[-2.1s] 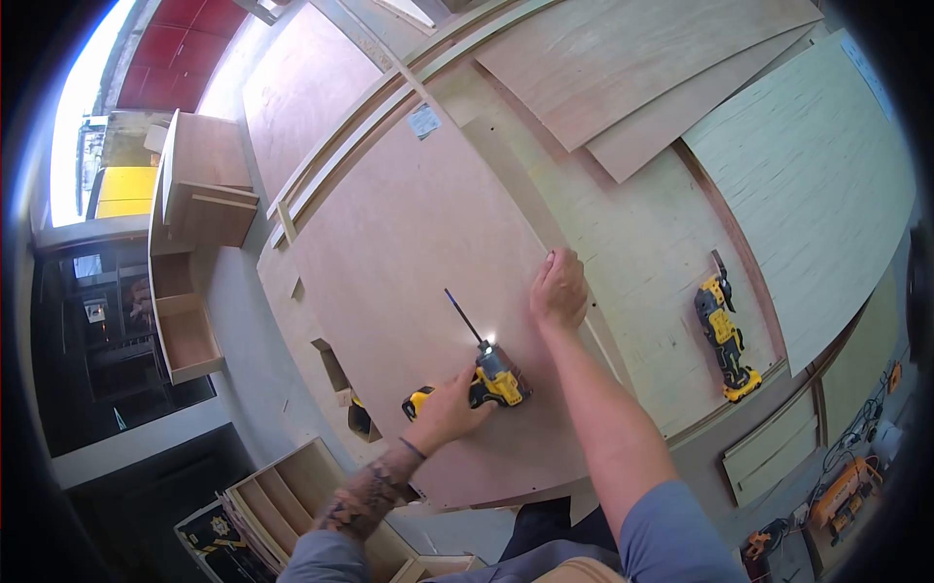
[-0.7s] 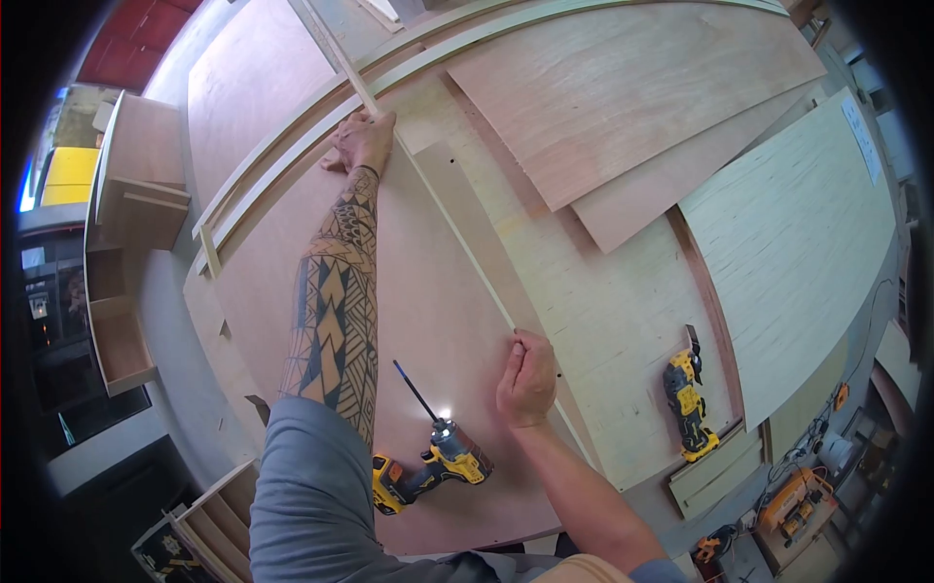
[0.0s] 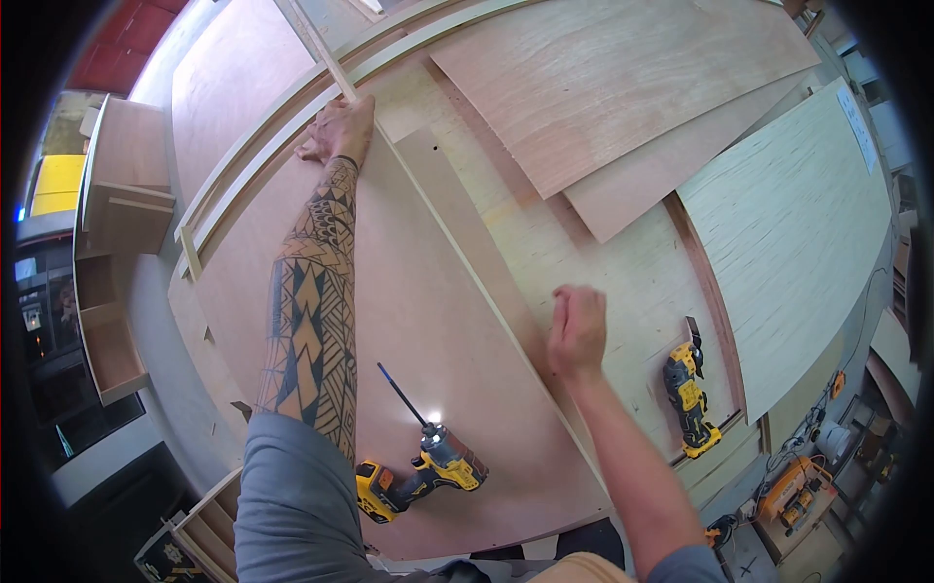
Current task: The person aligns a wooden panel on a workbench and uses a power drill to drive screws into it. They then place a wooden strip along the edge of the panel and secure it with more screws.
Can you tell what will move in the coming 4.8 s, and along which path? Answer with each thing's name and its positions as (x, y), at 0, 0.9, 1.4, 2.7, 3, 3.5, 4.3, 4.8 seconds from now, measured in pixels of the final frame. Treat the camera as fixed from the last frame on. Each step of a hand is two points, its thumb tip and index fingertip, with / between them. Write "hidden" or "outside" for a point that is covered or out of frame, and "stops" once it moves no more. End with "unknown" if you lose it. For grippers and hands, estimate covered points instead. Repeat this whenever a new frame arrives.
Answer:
long thin wooden strip: (428, 204) (444, 229) (442, 226) (435, 210) stops
left hand: (372, 102)/(345, 106) (395, 120)/(379, 125) (396, 123)/(386, 131) (486, 310)/(486, 296) (462, 282)/(460, 285) (379, 377)/(382, 364) (389, 382)/(387, 368) (383, 391)/(385, 380)
right hand: (559, 300)/(560, 291) (567, 282)/(569, 276) (567, 282)/(569, 276) (483, 307)/(491, 297) (482, 302)/(490, 294) stops

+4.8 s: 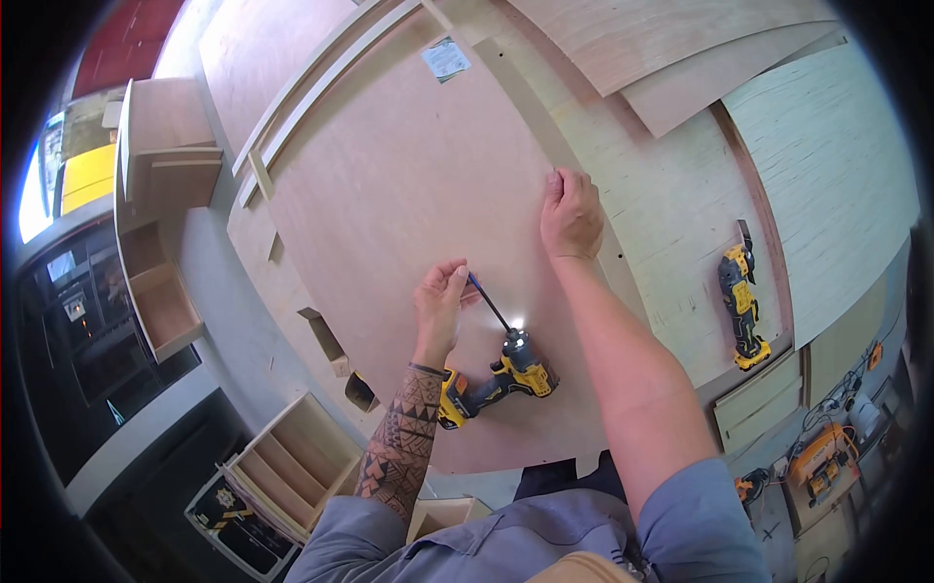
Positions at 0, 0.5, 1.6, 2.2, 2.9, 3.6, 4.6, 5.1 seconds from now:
yellow and black cordless drill: (506, 379) (506, 379) (506, 379) (504, 377) (440, 303) (363, 93) (365, 84) (355, 28)
small black screw: hidden hidden hidden (466, 257) (447, 140) (450, 34) (455, 34) (458, 34)
left hand: (461, 269)/(462, 261) (463, 252)/(463, 249) (467, 261)/(467, 251) (500, 404)/(485, 360) (456, 326)/(433, 284) (400, 68)/(384, 88) (407, 54)/(385, 83) (403, 11)/(382, 35)

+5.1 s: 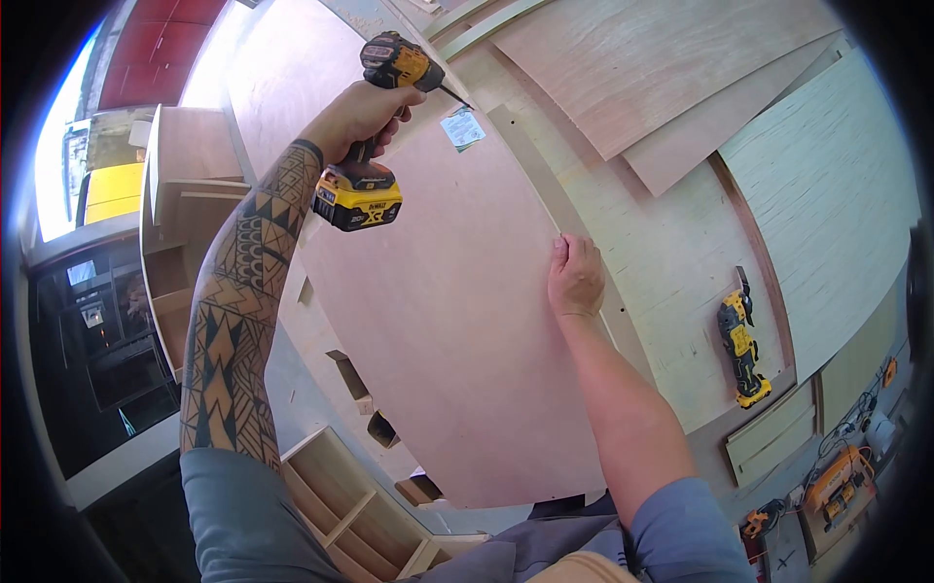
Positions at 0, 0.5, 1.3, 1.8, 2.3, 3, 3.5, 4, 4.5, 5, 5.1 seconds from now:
yellow and black cordless drill: (379, 109) (380, 113) (391, 117) (401, 181) (480, 473) (469, 473) stops
long thin wooden strip: (518, 168) (517, 167) (517, 164) (514, 167) (551, 225) stops
left hand: (421, 97)/(404, 119) (422, 99)/(404, 120) (427, 102)/(412, 125) (433, 158)/(423, 177) (491, 473)/(477, 455) (435, 482)/(427, 468) (432, 487)/(431, 481) (434, 478)/(427, 475) (433, 482)/(432, 479) (422, 495)/(421, 491) (438, 509)/(437, 503)
right hand: (559, 243)/(565, 238) (559, 242)/(565, 239) (557, 241)/(564, 238) (557, 243)/(564, 240) (560, 233)/(572, 223) (606, 517)/(610, 508) (559, 516)/(565, 504) (548, 518)/(555, 508) (549, 509)/(556, 501) (512, 507)/(519, 501) (489, 501)/(493, 503)

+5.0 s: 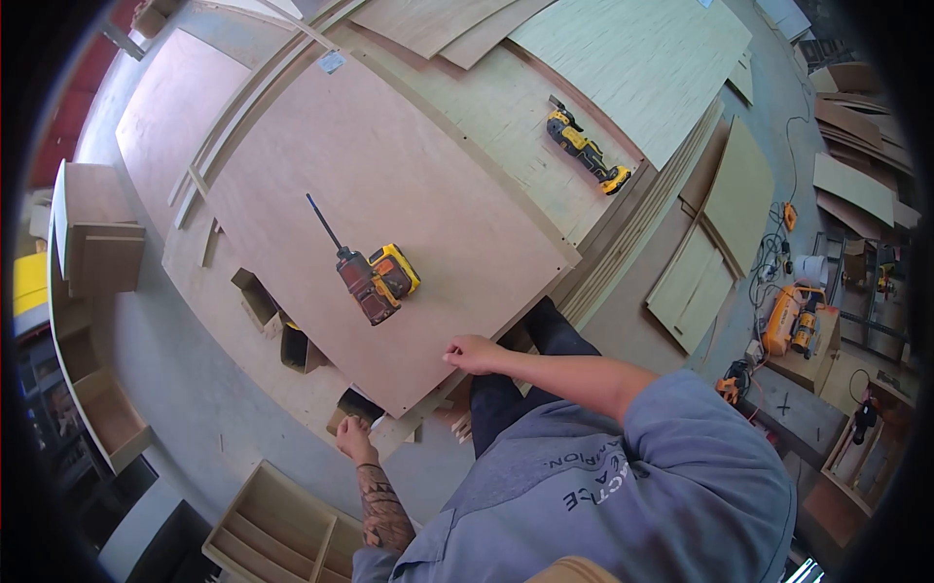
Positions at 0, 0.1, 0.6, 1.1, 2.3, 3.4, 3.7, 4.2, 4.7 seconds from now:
yellow and black cordless drill: (375, 283) (375, 283) (375, 284) (480, 339) (558, 297) (568, 277) (566, 280) (551, 282) (497, 274)
small black screw: hidden hidden hidden hidden (533, 264) (571, 244) (566, 244) (558, 246) (558, 246)
left hand: (355, 416)/(352, 413) (370, 403)/(368, 399) (405, 281)/(385, 274) (497, 349)/(480, 337) (570, 309)/(550, 301) (582, 289)/(563, 282) (583, 287)/(560, 283) (568, 289)/(544, 270) (513, 273)/(508, 270)
right hand: (443, 358)/(449, 356) (416, 357)/(424, 368) (494, 279)/(486, 281) (551, 251)/(547, 250) (548, 259)/(543, 258) (564, 276)/(558, 277) (580, 275)/(574, 274) (583, 257)/(576, 261) (525, 191)/(522, 200)

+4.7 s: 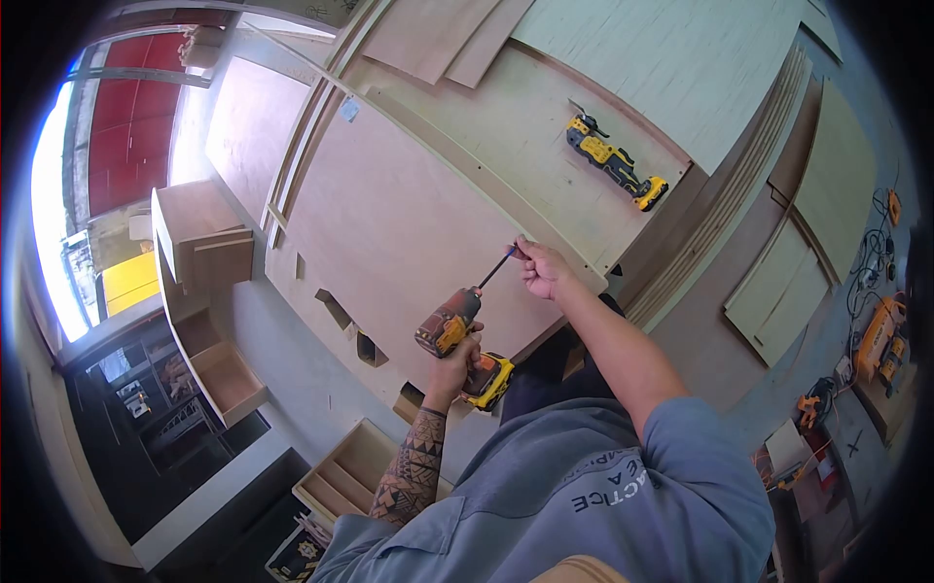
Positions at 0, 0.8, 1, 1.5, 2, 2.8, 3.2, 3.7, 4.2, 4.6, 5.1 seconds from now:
yellow and black cordless drill: (458, 338) (437, 313) (439, 304) (442, 280) (437, 263) (447, 259) (452, 299) (442, 347) (436, 344) (375, 257) (356, 194)
small black screw: (518, 243) (493, 232) (487, 226) (487, 216) stops
small black screw: hidden hidden hidden hidden hidden hidden hidden (502, 241) (486, 243) (405, 175) (389, 141)
left hand: (475, 336)/(479, 329) (454, 309)/(455, 304) (458, 299)/(456, 296) (463, 276)/(458, 277) (459, 258)/(452, 267) (469, 253)/(464, 260) (472, 295)/(470, 291) (456, 345)/(460, 333) (448, 343)/(452, 333) (384, 238)/(388, 241) (370, 177)/(369, 187)
right hand: (519, 236)/(517, 244) (490, 223)/(491, 232) (487, 219)/(484, 225) (489, 212)/(482, 216) (494, 243)/(489, 235) (530, 272)/(529, 265) (543, 259)/(542, 256) (504, 236)/(501, 238) (486, 244)/(483, 248) (505, 219)/(518, 223) (505, 218)/(517, 225)

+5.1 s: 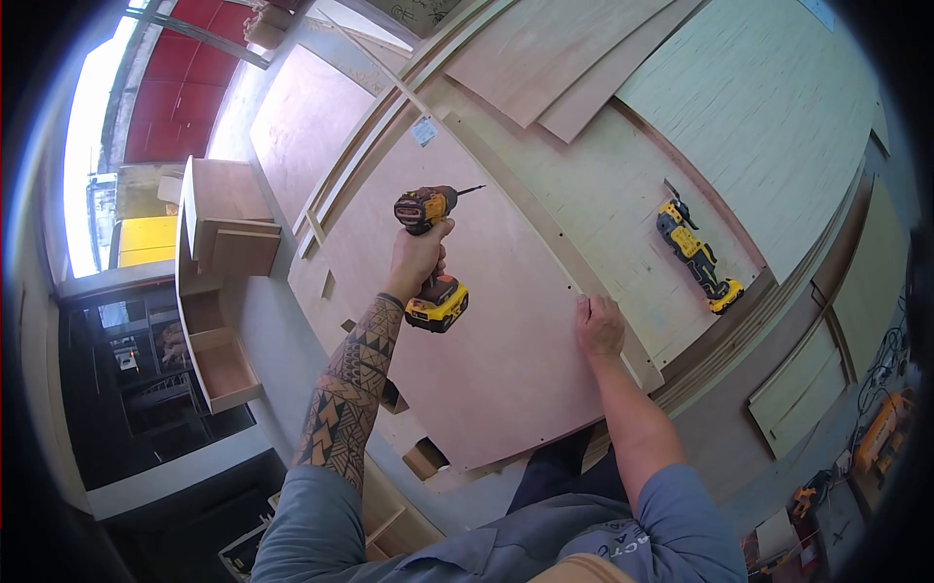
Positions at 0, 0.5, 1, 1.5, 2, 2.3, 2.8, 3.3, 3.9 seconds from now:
yellow and black cordless drill: (429, 240) (429, 239) (426, 214) (435, 217) (459, 254) (465, 420) (374, 443) stops
large plywood panel with white label: (450, 284) (450, 284) (450, 284) (450, 284) (450, 284) (450, 284) (450, 284) (456, 296) (505, 292)
left hand: (452, 225)/(447, 235) (451, 226)/(446, 235) (449, 206)/(440, 218) (456, 202)/(450, 216) (477, 235)/(472, 253) (473, 422)/(461, 410) (370, 435)/(370, 437) (432, 418)/(412, 425) (509, 437)/(481, 438)
right hand: (582, 298)/(591, 308) (582, 298)/(591, 308) (583, 297)/(592, 308) (581, 298)/(591, 309) (579, 297)/(588, 310) (578, 298)/(591, 307) (611, 356)/(630, 340) (599, 353)/(625, 334) (684, 337)/(705, 317)

